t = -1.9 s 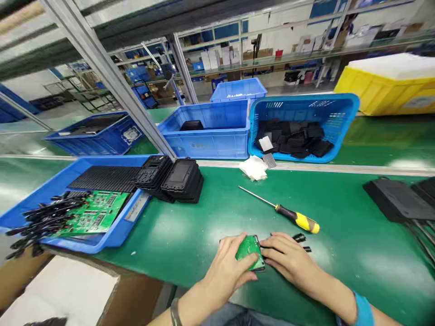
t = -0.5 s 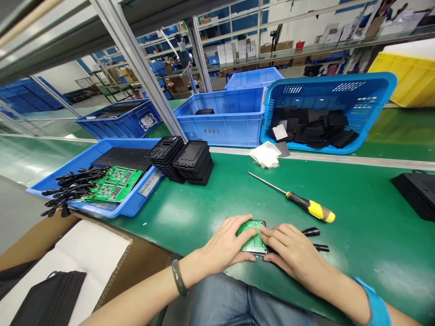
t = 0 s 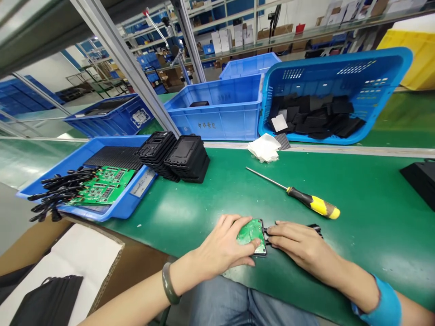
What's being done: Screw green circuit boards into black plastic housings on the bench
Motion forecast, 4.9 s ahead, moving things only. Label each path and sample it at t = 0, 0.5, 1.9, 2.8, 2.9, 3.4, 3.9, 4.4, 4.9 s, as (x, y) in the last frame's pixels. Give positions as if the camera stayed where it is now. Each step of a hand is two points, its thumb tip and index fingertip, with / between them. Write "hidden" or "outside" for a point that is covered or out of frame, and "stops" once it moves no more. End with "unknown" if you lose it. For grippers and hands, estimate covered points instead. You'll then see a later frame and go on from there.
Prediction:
green circuit board in black housing with cables: (249, 237) (248, 237) (241, 237) (241, 238) (241, 239) (243, 238) (243, 238) (239, 239) (235, 239)
yellow and black screwdriver: (302, 197) (302, 197) (302, 197) (295, 198) (277, 213) (281, 206) (289, 204) stops
left hand: (257, 263)/(258, 243) (251, 257)/(256, 244) (266, 284)/(257, 247) (253, 266)/(258, 246) (252, 265)/(258, 246) (279, 298)/(259, 246) (253, 255)/(257, 243) (239, 260)/(225, 210) (233, 247)/(220, 203)
right hand: (280, 243)/(270, 243) (275, 240)/(269, 244) (272, 258)/(255, 241) (275, 191)/(295, 189) (262, 204)/(273, 206) (268, 203)/(272, 202) (272, 254)/(270, 253) (255, 256)/(247, 224) (248, 239)/(249, 241)

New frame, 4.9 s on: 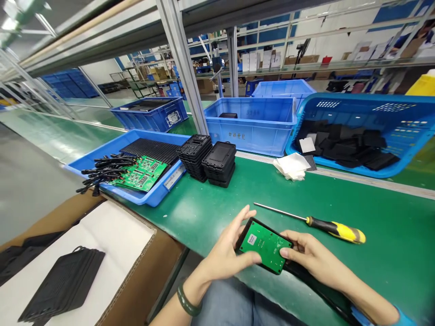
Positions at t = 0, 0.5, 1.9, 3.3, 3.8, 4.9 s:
green circuit board in black housing with cables: (264, 245) (269, 245) (275, 247) (280, 251) (279, 249) (276, 251)
yellow and black screwdriver: (323, 225) (323, 225) (322, 213) stops
left hand: (262, 253)/(252, 208) (253, 226)/(259, 218) (282, 268)/(292, 262) (285, 275)/(295, 263) (289, 279)/(287, 254) (283, 284)/(285, 255)
right hand: (276, 248)/(274, 251) (281, 247)/(266, 246) (323, 218)/(315, 214) (298, 276)/(294, 244) (293, 271)/(285, 240) (289, 272)/(285, 234)

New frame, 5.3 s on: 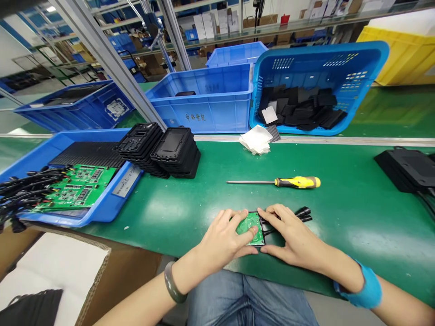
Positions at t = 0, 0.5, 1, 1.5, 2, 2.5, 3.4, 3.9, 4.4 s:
left hand: (257, 252)/(256, 228) (258, 268)/(256, 229) (259, 262)/(256, 230) (258, 251)/(253, 228) (259, 251)/(252, 228) (257, 244)/(252, 227) (256, 246)/(254, 227) (260, 249)/(253, 228) (257, 247)/(253, 227)
right hand: (264, 245)/(257, 212) (277, 237)/(268, 232) (272, 232)/(283, 246) (282, 236)/(267, 239) (281, 238)/(267, 234) (281, 239)/(266, 236) (277, 235)/(267, 236) (272, 225)/(272, 240) (274, 230)/(262, 232)

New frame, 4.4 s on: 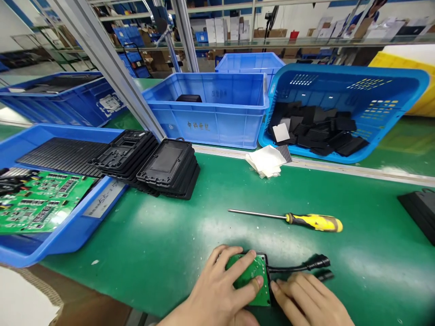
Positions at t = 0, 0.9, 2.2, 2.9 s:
green circuit board in black housing with cables: (248, 279) (242, 279) (239, 296) (245, 279)
yellow and black screwdriver: (299, 220) (316, 248) outside (311, 299)
left hand: (264, 313)/(259, 281) (261, 318)/(264, 284) outside/(260, 267) outside/(257, 290)
right hand: (289, 296)/(272, 289) (285, 244)/(297, 244) outside (291, 287)/(294, 295)

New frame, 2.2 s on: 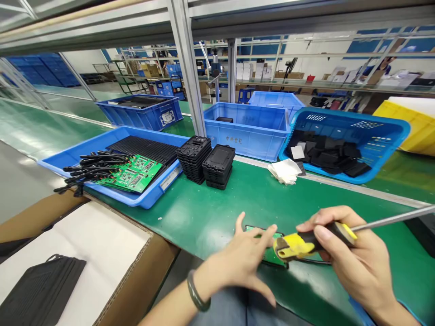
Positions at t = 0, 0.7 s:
yellow and black screwdriver: (330, 236) (317, 241)
left hand: (287, 304)/(281, 229) (275, 280)/(276, 254)
right hand: (307, 226)/(308, 227) (304, 231)/(306, 237)

